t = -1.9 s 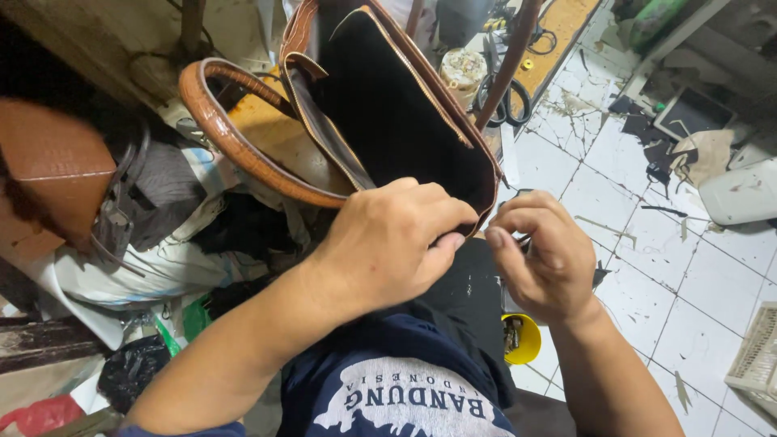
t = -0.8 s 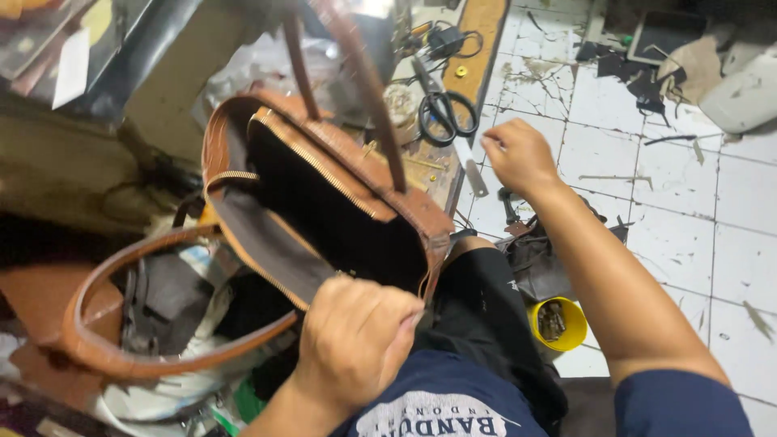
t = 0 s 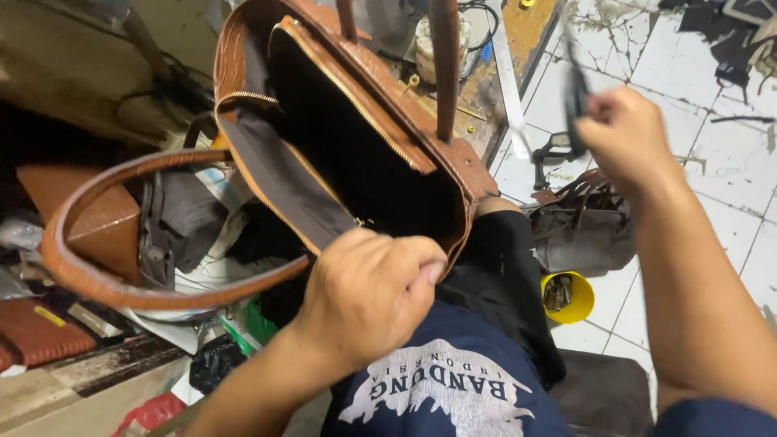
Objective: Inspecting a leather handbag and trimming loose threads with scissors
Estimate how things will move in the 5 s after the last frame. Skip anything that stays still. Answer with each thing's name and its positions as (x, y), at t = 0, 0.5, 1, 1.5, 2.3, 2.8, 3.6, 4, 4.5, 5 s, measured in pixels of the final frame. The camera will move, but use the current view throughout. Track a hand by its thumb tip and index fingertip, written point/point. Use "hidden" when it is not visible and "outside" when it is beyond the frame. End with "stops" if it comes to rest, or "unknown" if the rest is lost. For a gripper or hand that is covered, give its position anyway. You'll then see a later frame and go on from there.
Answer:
brown leather handbag: (346, 140) (345, 153) (349, 150) (350, 152) (348, 154) (341, 157) (341, 157) (341, 157) (335, 152) (300, 169)
black-handled scissors: (575, 85) (633, 303) (588, 311) (585, 320) (573, 331) (659, 302) (480, 328) stops
left hand: (432, 264)/(432, 264) (426, 286)/(428, 283) (434, 289)/(436, 286) (429, 287)/(431, 285) (430, 296)/(432, 289) (269, 396)/(294, 379) (336, 336)/(316, 348) (290, 377)/(316, 369) (459, 299)/(424, 250) (374, 293)/(371, 271)
right hand: (585, 130)/(579, 120) (604, 330)/(674, 282) (567, 311)/(634, 285) (577, 310)/(642, 306) (565, 336)/(642, 312) (621, 336)/(649, 293) (501, 332)/(502, 324) (536, 265)/(558, 245) (477, 210)/(473, 186) (436, 243)/(436, 249)

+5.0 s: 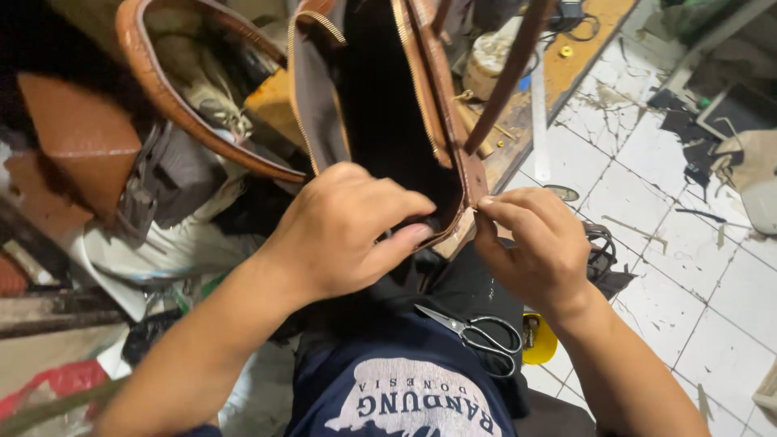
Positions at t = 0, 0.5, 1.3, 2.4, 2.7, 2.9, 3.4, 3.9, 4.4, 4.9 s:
brown leather handbag: (382, 103) (379, 96) (375, 123) (376, 101) (376, 103) (375, 100) (370, 97) (371, 93) (372, 98) (377, 107)
left hand: (427, 230)/(428, 210) (427, 209)/(449, 198) (426, 338)/(427, 326) (429, 226)/(435, 216) (421, 227)/(420, 216) (418, 225)/(418, 217) (421, 224)/(422, 210) (425, 227)/(421, 226) (431, 228)/(426, 233) (429, 222)/(434, 227)
right hand: (482, 207)/(485, 209) (465, 269)/(477, 264) (434, 358)/(428, 353) (436, 281)/(461, 282) (428, 273)/(452, 280) (439, 272)/(459, 283) (447, 263)/(458, 276) (454, 275)/(459, 274) (462, 218)/(449, 198) (465, 216)/(441, 210)

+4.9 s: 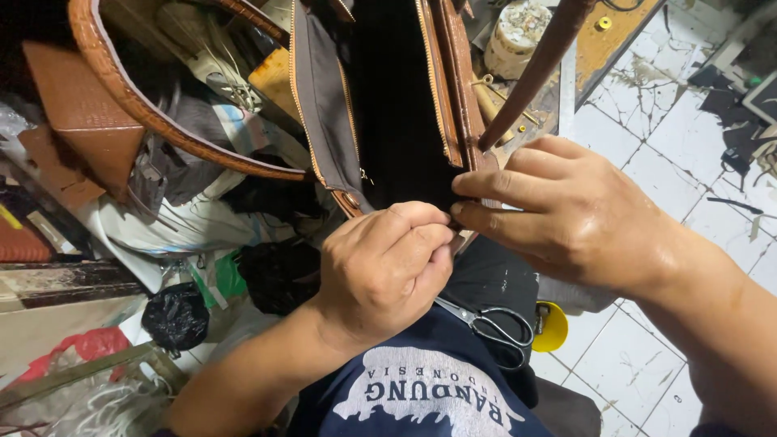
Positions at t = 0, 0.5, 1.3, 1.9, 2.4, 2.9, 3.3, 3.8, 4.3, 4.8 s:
brown leather handbag: (388, 97) (399, 113) (401, 126) stops
left hand: (443, 230)/(449, 236) (450, 249)/(435, 207) (416, 235)/(403, 178) (377, 226)/(388, 205) (373, 220)/(382, 215) (373, 219)/(378, 214) (412, 245)/(406, 208) (408, 229)/(407, 217) (439, 225)/(430, 224) (456, 238)/(444, 229)
right hand: (484, 227)/(457, 217) (502, 223)/(482, 212) (490, 230)/(480, 210) (501, 222)/(488, 207) (492, 230)/(481, 211) (481, 225)/(475, 208) (481, 231)/(473, 212) (485, 237)/(470, 214) (470, 238)/(460, 213) (466, 244)/(458, 228)

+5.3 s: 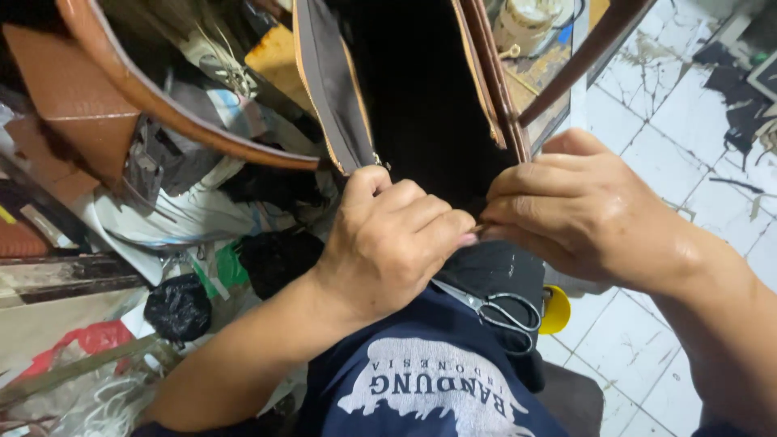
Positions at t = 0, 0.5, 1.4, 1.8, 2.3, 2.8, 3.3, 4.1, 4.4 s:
brown leather handbag: (413, 97) (414, 73) (421, 80) (416, 77) (415, 81) (410, 79) stops
left hand: (481, 222)/(460, 228) (478, 221)/(451, 230) (434, 210)/(427, 215) (423, 215)/(420, 211) (407, 218)/(415, 172) (407, 199)/(405, 199) (401, 204)/(410, 173) (383, 196)/(374, 211) (385, 202)/(381, 192)
right hand: (489, 231)/(489, 221) (492, 237)/(480, 218) (504, 218)/(506, 206) (507, 216)/(488, 192) (501, 226)/(496, 198) (497, 216)/(497, 203) (441, 209)/(454, 217) (427, 207)/(427, 207) (426, 203)/(424, 188)

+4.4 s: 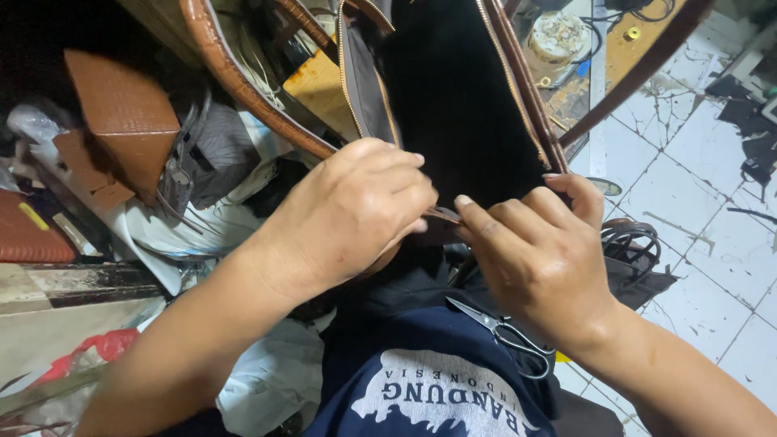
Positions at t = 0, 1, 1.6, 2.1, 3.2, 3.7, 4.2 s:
brown leather handbag: (449, 107) (460, 104) (463, 107) (457, 95) (476, 99) (476, 94) (447, 106)
left hand: (422, 218)/(420, 208) (435, 200)/(412, 224) (466, 243)/(465, 241) (553, 227)/(531, 233) (562, 211)/(547, 233) (575, 231)/(563, 226) unknown
right hand: (463, 220)/(461, 206) (444, 219)/(450, 227) (547, 253)/(591, 182) (554, 229)/(573, 186) (561, 239)/(572, 202) (579, 189)/(575, 160) (536, 244)/(546, 223)

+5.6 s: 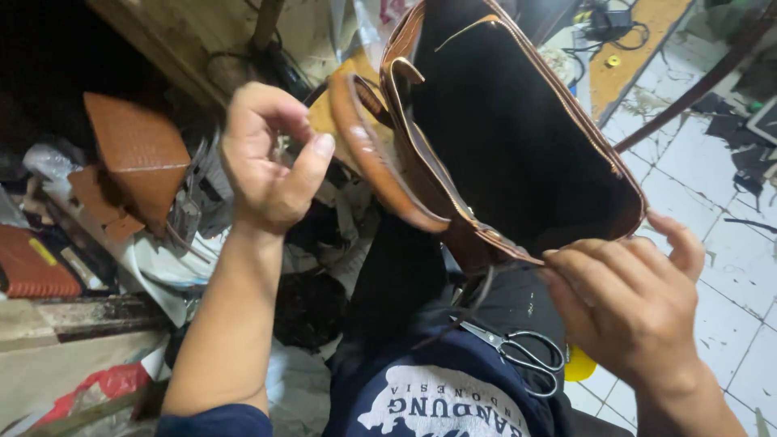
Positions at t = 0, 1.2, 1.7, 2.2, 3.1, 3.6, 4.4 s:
brown leather handbag: (510, 146) (494, 220) (411, 262) (484, 191) (474, 155) (513, 148) (474, 111)
left hand: (327, 142)/(308, 117) (550, 94)/(491, 61) (576, 78)/(507, 88) (538, 17)/(496, 24) (405, 136)/(395, 6) (445, 145)/(463, 127) (372, 65)/(375, 41)
right hand: (545, 260)/(553, 263) (523, 129)/(549, 97) (448, 166)/(454, 131) (559, 83)/(579, 28) (561, 6)/(595, 26) (686, 152)/outside (614, 197)/(653, 117)

